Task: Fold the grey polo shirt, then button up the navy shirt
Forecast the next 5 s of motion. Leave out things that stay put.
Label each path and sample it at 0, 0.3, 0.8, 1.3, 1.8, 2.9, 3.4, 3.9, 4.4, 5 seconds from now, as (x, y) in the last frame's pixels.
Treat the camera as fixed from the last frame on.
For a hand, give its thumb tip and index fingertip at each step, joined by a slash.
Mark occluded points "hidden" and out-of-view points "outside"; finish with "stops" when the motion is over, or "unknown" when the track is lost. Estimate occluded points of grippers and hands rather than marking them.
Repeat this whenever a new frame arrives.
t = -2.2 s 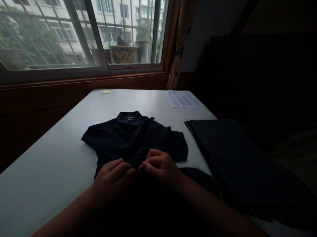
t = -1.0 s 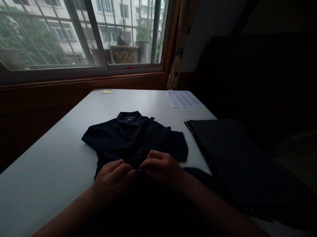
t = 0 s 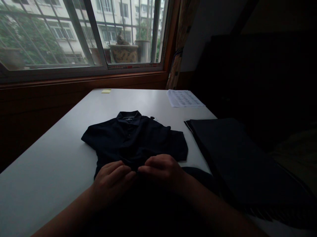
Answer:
left hand: (134, 176)/(134, 179) (133, 177)/(134, 179) (133, 177)/(135, 181) (134, 176)/(136, 180) (134, 177)/(135, 181) (133, 177)/(135, 182) (134, 177)/(137, 180) (133, 175)/(137, 172) (132, 172)/(135, 170) (132, 166)/(134, 166)
right hand: (143, 174)/(140, 172) (144, 173)/(144, 175) (144, 174)/(145, 178) (144, 173)/(146, 178) (144, 173)/(147, 178) (145, 171)/(147, 177) (145, 172)/(146, 175) (146, 173)/(146, 174) stops

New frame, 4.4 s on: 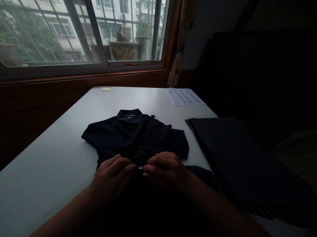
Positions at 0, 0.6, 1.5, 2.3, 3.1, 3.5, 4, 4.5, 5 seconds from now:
left hand: (132, 170)/(136, 168) (133, 164)/(134, 164) (131, 161)/(135, 159) (131, 160)/(134, 161) (135, 166)/(140, 164) (132, 162)/(136, 163) (134, 165)/(139, 167) (137, 169)/(138, 171) (136, 168)/(136, 171)
right hand: (145, 175)/(146, 170) (149, 171)/(146, 170) (143, 167)/(142, 165) (144, 165)/(143, 165) (143, 168)/(142, 167) (146, 159)/(146, 162) (154, 144)/(152, 155) stops

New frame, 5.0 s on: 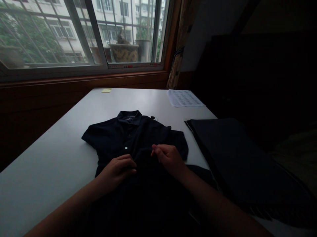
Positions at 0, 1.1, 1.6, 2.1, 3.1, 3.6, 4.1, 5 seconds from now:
left hand: (136, 169)/(136, 172) (120, 147)/(120, 148) (117, 152)/(122, 151) (125, 182)/(127, 180) (126, 178)/(128, 181) (129, 179)/(129, 183) (132, 177)/(134, 179) (136, 178)/(142, 175)
right hand: (153, 146)/(153, 157) (153, 155)/(148, 150) (156, 151)/(149, 148) (144, 160)/(143, 153) (146, 156)/(145, 155) (148, 158)/(147, 156) (151, 157)/(149, 158) (151, 160)/(148, 160)

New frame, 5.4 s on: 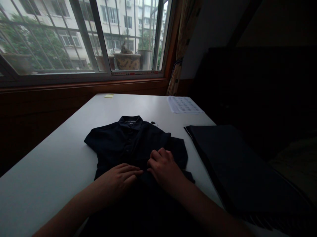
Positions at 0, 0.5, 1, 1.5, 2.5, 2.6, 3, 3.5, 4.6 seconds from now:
left hand: (134, 184)/(142, 181) (135, 184)/(141, 180) (136, 183)/(143, 180) (132, 181)/(138, 176) (133, 181)/(138, 178) (134, 180)/(137, 179) (134, 181)/(137, 178) (135, 179)/(137, 180) (133, 182)/(136, 182)
right hand: (149, 169)/(150, 166) (151, 164)/(148, 164) (147, 169)/(147, 167) (146, 164)/(146, 162) (143, 169)/(143, 171) (143, 168)/(144, 170) (141, 172)/(141, 174) (142, 164)/(143, 177) (140, 178)/(136, 173)

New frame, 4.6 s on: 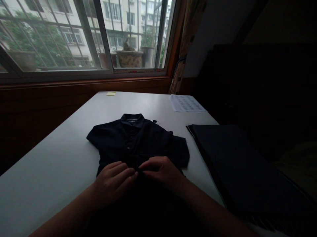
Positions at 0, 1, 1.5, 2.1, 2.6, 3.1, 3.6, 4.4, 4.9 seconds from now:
left hand: (135, 179)/(137, 178) (131, 178)/(137, 173) (131, 183)/(137, 176) (133, 185)/(137, 179) (130, 186)/(136, 182) (129, 187)/(136, 183) (133, 178)/(139, 173) (132, 181)/(138, 177) (134, 181)/(140, 176)
right hand: (141, 175)/(138, 170) (143, 174)/(142, 172) (143, 176)/(141, 174) (147, 181)/(143, 183) (146, 181)/(142, 179) (143, 181)/(140, 178) (144, 180)/(141, 179) (147, 185)/(139, 180) (144, 183)/(142, 181)

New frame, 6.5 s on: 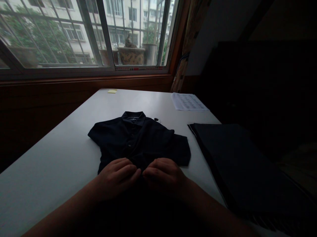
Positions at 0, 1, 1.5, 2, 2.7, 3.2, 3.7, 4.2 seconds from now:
left hand: (139, 173)/(140, 175) (138, 173)/(139, 174) (137, 173)/(138, 176) (138, 172)/(141, 175) (137, 169)/(144, 157) (120, 144)/(123, 140) (119, 153)/(128, 150) (130, 203)/(133, 199)
right hand: (146, 177)/(145, 177) (146, 178)/(145, 178) (145, 179)/(143, 177) (145, 177)/(144, 177) (146, 172)/(144, 171) (147, 172)/(145, 159) (162, 142)/(161, 144) (169, 135)/(167, 136)

